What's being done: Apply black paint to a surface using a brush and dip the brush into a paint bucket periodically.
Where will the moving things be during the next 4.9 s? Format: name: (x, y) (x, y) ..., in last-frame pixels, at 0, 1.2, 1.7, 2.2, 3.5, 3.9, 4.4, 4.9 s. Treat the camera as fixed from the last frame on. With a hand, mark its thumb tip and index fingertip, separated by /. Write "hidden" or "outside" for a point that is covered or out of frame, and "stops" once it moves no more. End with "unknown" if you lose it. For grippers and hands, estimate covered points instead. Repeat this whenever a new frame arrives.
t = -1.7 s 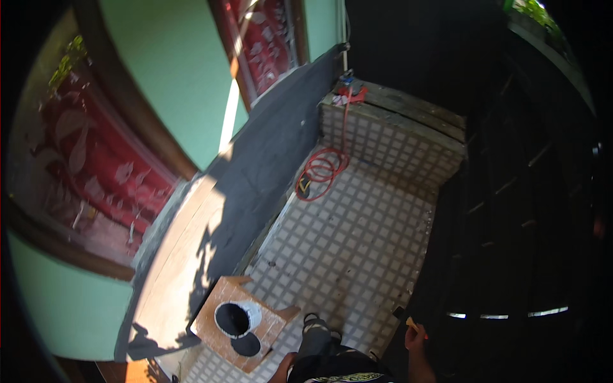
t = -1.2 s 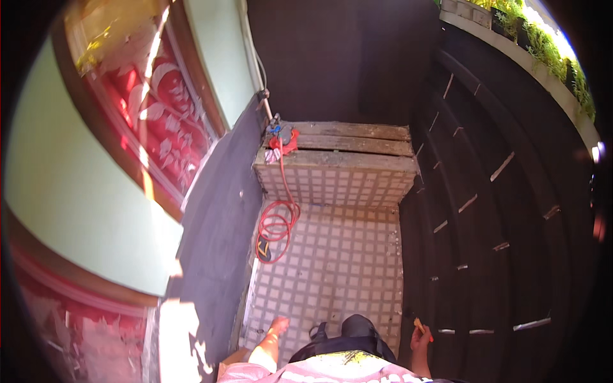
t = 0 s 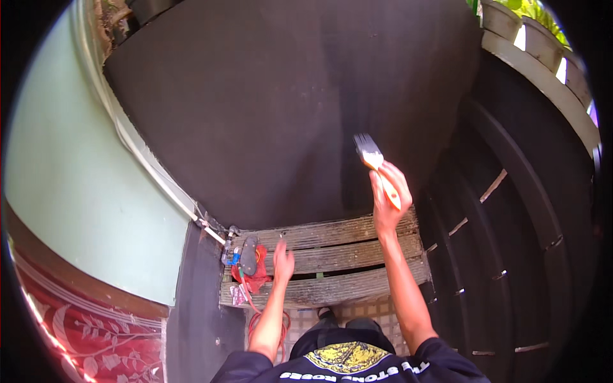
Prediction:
paintbrush with orange-yellow handle: (376, 167) (341, 150) (340, 138) (346, 118) (338, 121) (339, 110) (343, 104) (344, 97)
left hand: (290, 252)/(284, 241) (294, 158)/(273, 136) (293, 159)/(273, 135) (291, 160)/(272, 136) stops
right hand: (373, 175)/(381, 166) (342, 159)/(343, 152) (342, 147)/(343, 140) (349, 127)/(350, 119) (339, 132)/(339, 122) (341, 118)/(342, 109) (344, 115)/(346, 104) (346, 110)/(347, 96)

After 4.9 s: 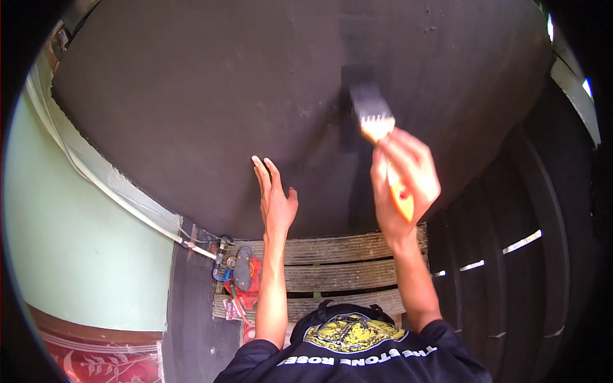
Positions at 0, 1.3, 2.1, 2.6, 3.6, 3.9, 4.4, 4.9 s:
paintbrush with orange-yellow handle: (380, 134) (358, 193) (375, 204) (380, 178) (358, 186) (357, 205) (351, 213) (354, 202)
right hand: (379, 154)/(386, 136) (356, 205)/(362, 191) (375, 236)/(366, 210) (383, 204)/(389, 168) (359, 209)/(359, 183) (360, 219)/(363, 206) (356, 220)/(346, 219) (357, 210)/(348, 210)

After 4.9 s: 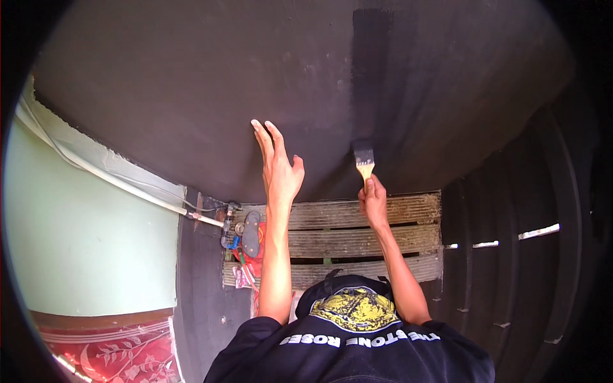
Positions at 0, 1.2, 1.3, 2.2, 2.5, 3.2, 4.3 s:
paintbrush with orange-yellow handle: (365, 169) (370, 176) (373, 170) (361, 163) (362, 181) (378, 159) (366, 163)
right hand: (368, 179)/(358, 178) (373, 186)/(378, 168) (375, 182)/(381, 163) (366, 179)/(368, 160) (368, 195)/(367, 178) (376, 180)/(384, 155) (367, 178)/(362, 161)

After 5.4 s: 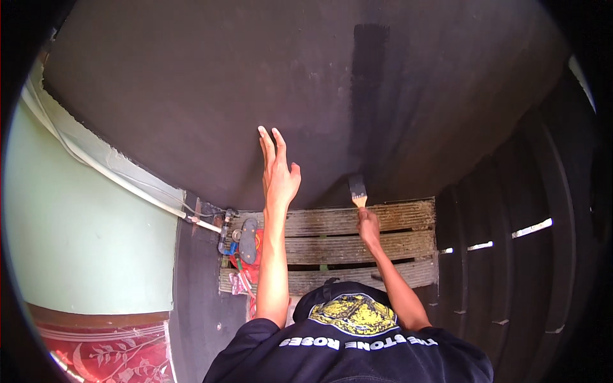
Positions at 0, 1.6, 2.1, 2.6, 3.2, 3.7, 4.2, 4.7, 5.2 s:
paintbrush with orange-yellow handle: (359, 200) (357, 175) (375, 173) (364, 177) (367, 189) (367, 180) (364, 161) (368, 140) (358, 192)
left hand: (290, 165)/(273, 129) (312, 256)/(308, 241) (285, 330)/(284, 323) (297, 278)/(297, 276) (303, 297)/(301, 295) (304, 287)/(303, 287) (303, 297)/(303, 296) (301, 291)/(301, 292) (304, 290)/(305, 292)
right hand: (362, 204)/(358, 218) (364, 183)/(361, 187) (372, 188)/(370, 188) (368, 189)/(370, 189) (371, 199)/(372, 200) (371, 189)/(370, 188) (369, 177)/(365, 171) (372, 169)/(374, 153) (362, 207)/(365, 183)

